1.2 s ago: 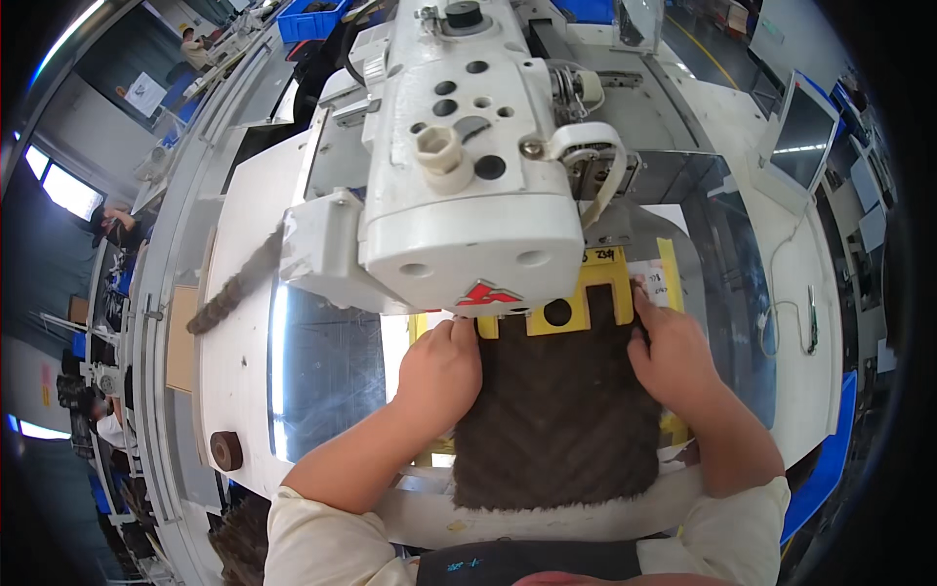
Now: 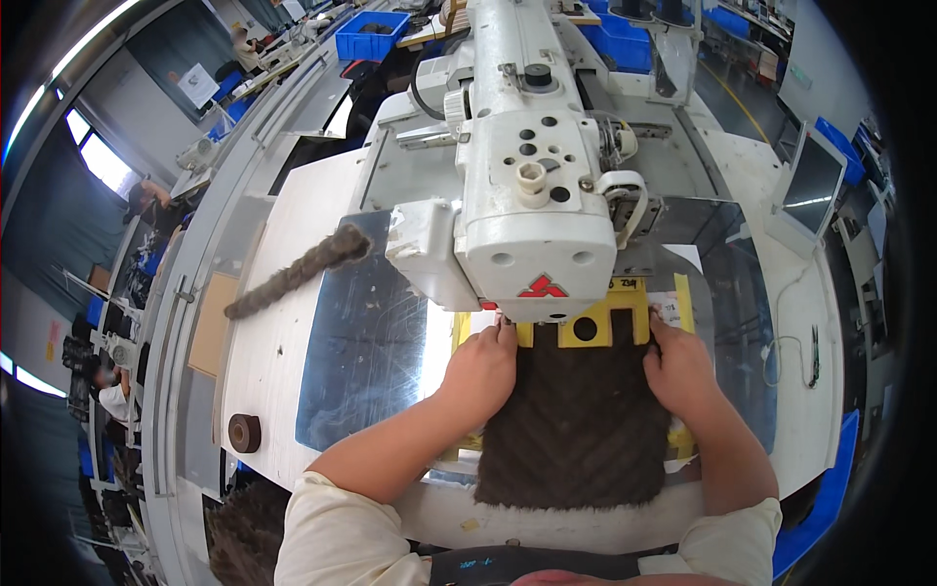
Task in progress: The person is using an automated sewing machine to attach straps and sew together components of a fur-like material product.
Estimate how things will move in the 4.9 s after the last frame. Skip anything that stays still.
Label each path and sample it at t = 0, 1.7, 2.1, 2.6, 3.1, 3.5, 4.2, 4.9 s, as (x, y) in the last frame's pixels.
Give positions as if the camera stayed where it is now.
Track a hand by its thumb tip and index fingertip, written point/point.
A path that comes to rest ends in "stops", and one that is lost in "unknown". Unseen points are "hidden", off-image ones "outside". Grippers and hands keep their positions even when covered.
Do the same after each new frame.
brown fur strap: (296, 274) (296, 274) (296, 274) (296, 274) (296, 274) (296, 274) (290, 286) (365, 470)
brown fur panel: (574, 418) (573, 421) (577, 423) (579, 423) (581, 422) (572, 424) (579, 409) (565, 462)
left hand: (501, 349)/(502, 326) (487, 336)/(490, 318) (490, 344)/(494, 328) (490, 348)/(486, 335) (509, 351)/(498, 350) (508, 353)/(503, 328) (320, 267)/(312, 240) (484, 405)/(476, 398)
right hand: (656, 350)/(655, 316) (643, 353)/(642, 318) (646, 361)/(646, 326) (645, 364)/(646, 331) (655, 363)/(657, 329) (655, 355)/(653, 324) (660, 338)/(657, 310) (564, 461)/(543, 403)

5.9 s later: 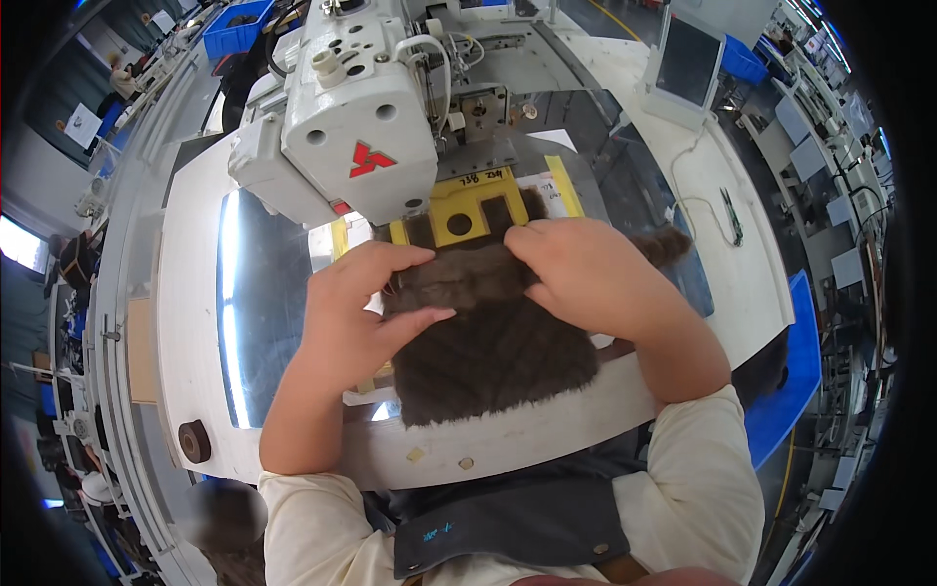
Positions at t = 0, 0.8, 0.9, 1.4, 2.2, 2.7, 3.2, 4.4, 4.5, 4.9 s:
brown fur strap: (512, 270) (503, 283) (499, 285) (550, 234) (577, 232) (540, 278) (558, 286) (436, 333) (451, 321) (449, 307)
left hand: (440, 311)/(424, 255) (479, 339)/(465, 292) (466, 336)/(468, 296) (451, 316)/(457, 304) (466, 321)/(472, 320) (435, 313)/(433, 283) (447, 343)/(431, 309) (488, 273)/(493, 267) (469, 262)/(468, 254) (411, 280)/(422, 255)
right hand: (530, 286)/(527, 259) (480, 337)/(469, 312) (485, 320)/(461, 288) (491, 350)/(481, 313) (503, 344)/(509, 332) (499, 325)/(484, 277) (498, 340)/(521, 319) (472, 247)/(486, 243) (461, 232)/(478, 235) (430, 232)/(442, 221)

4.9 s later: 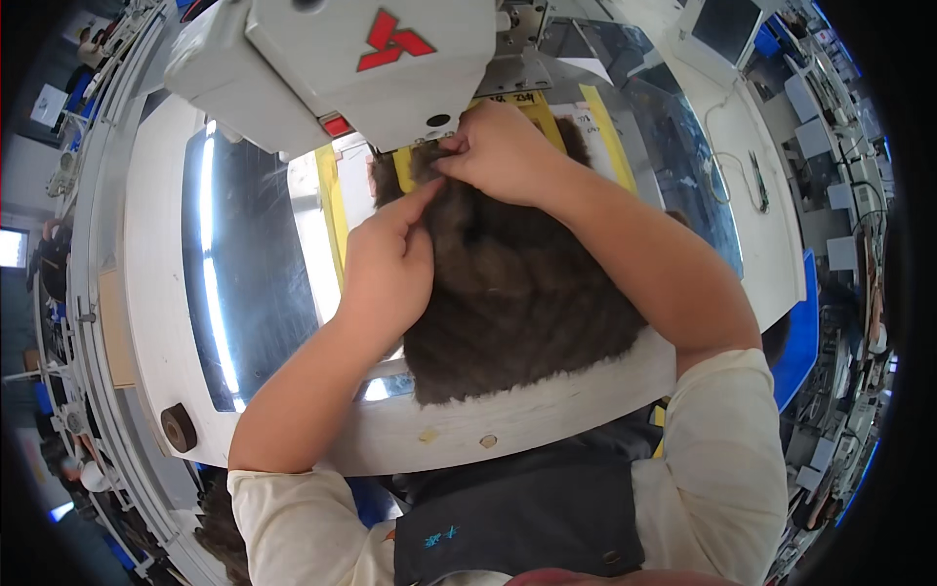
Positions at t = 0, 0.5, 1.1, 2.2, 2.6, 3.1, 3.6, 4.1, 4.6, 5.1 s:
brown fur strap: (505, 271) (497, 270) (483, 281) (493, 268) (485, 259) (491, 258) (481, 259) (508, 253) (526, 227) (529, 233)
left hand: (419, 226)/(432, 194) (400, 226)/(434, 182) (404, 220)/(422, 193) (418, 215)/(426, 192) (425, 211)/(434, 189) (424, 223)/(433, 200) (418, 219)/(430, 192) (433, 241)/(455, 196) (450, 259)/(469, 218) (483, 287)/(470, 210)
right hand: (442, 167)/(456, 155) (435, 160)/(459, 142) (448, 160)/(457, 148) (481, 205)/(463, 193) (483, 205)/(472, 196) (480, 197)/(469, 188) (481, 204)/(471, 194) (488, 190)/(473, 180) (517, 168)/(474, 167) (518, 161)/(474, 158)

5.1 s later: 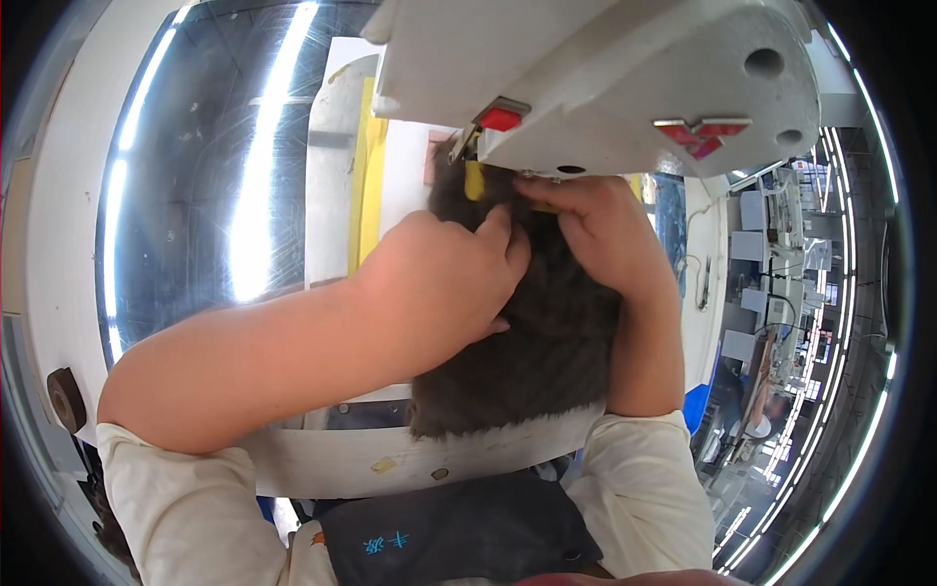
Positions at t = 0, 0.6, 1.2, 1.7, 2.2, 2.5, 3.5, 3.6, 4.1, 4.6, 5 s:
brown fur strap: (556, 286) (555, 255) (543, 261) (492, 280) (483, 285) (481, 293) (493, 282) (505, 278) (540, 300) (434, 406) (289, 419)
left hand: (488, 321)/(501, 238) (492, 302)/(506, 197) (432, 287)/(479, 170) (410, 250)/(460, 146) (410, 248)/(444, 155) (411, 255)/(460, 162) (404, 280)/(455, 176) (415, 277)/(470, 175) (443, 290)/(465, 186) (474, 414)/(511, 399) (289, 536)/(204, 486)
right hand: (568, 210)/(524, 185) (564, 180)/(551, 157) (556, 196)/(532, 164) (524, 230)/(486, 210) (524, 237)/(509, 233) (520, 250)/(511, 246) (455, 288)/(468, 250) (469, 299)/(478, 245) (576, 343)/(587, 322) (573, 532)/(548, 476) (533, 488)/(515, 439)

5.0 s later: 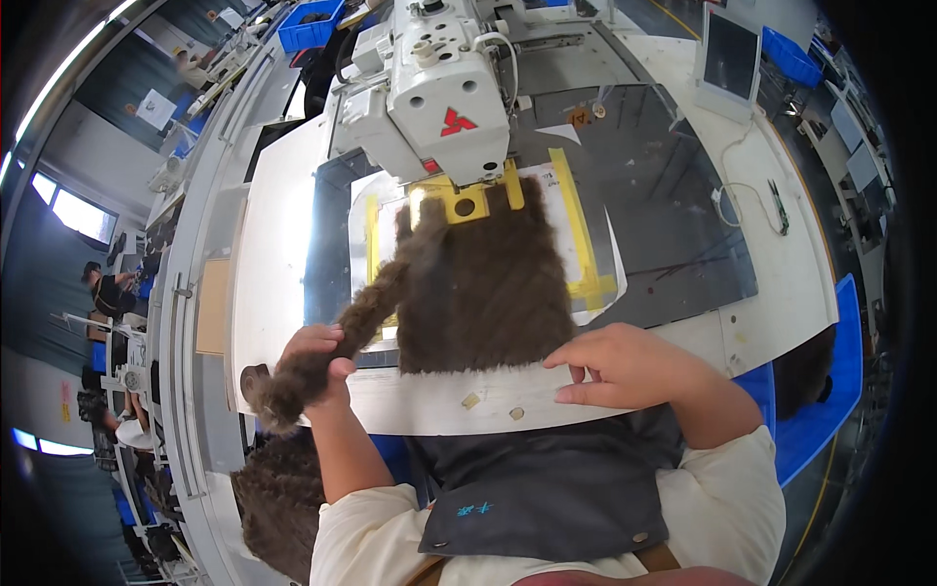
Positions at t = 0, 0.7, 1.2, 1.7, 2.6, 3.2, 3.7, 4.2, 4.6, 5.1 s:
brown fur strap: (373, 305) (445, 319) (460, 325) (458, 304) (472, 250) (458, 246) (457, 242) stops
left hand: (356, 367)/(329, 346) (527, 421)/(495, 403) (543, 457)/(504, 447) (552, 429)/(558, 357) (498, 276)/(490, 258) (505, 288)/(502, 276) (519, 315)/(513, 299) (516, 302)/(510, 292) (521, 323)/(517, 306) (511, 312)/(508, 293)
right hand: (559, 403)/(553, 369) (455, 354)/(457, 368) (471, 367)/(469, 374) (515, 410)/(509, 396) (532, 262)/(532, 224) (545, 268)/(531, 241) (562, 299)/(575, 291) (565, 296)/(573, 286) (561, 307)/(570, 298) (558, 290)/(567, 283)

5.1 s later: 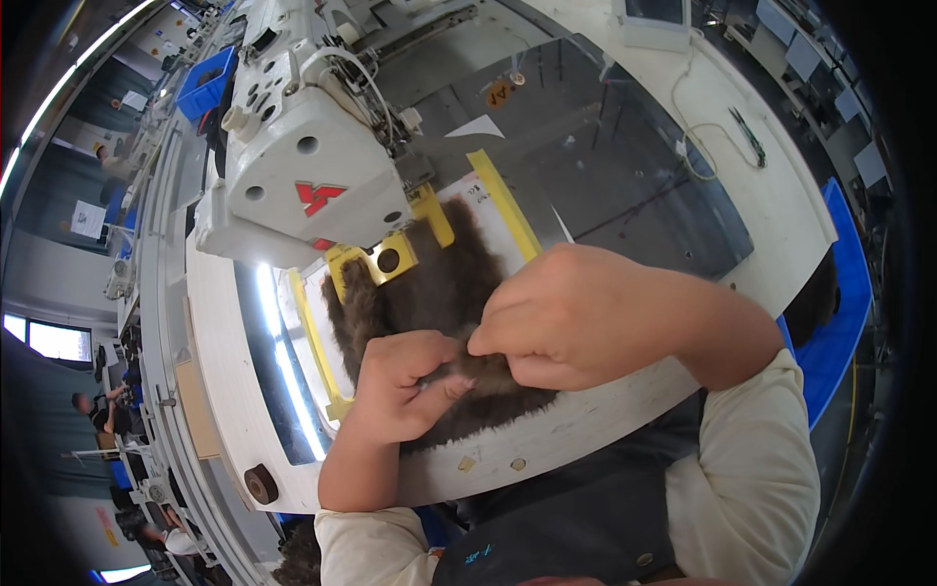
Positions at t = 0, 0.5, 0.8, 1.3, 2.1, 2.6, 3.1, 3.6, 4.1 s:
brown fur strap: (373, 330) (381, 339) (383, 341) (381, 365) (440, 374) (442, 376) (445, 377) (437, 371) (444, 372)
left hand: (473, 383)/(462, 363) (442, 354)/(426, 349) (455, 347)/(437, 349) (475, 322)/(465, 320) (419, 306)/(433, 255) (420, 284)/(426, 272) (425, 285)/(431, 274) (429, 276)/(431, 264) (427, 278)/(430, 261)
right hand: (518, 359)/(528, 346) (458, 366)/(431, 316) (454, 367)/(446, 325) (468, 294)/(468, 276) (431, 235)/(455, 207) (436, 229)/(451, 209) (437, 219)/(447, 209) (471, 242)/(439, 235) (481, 242)/(455, 241)

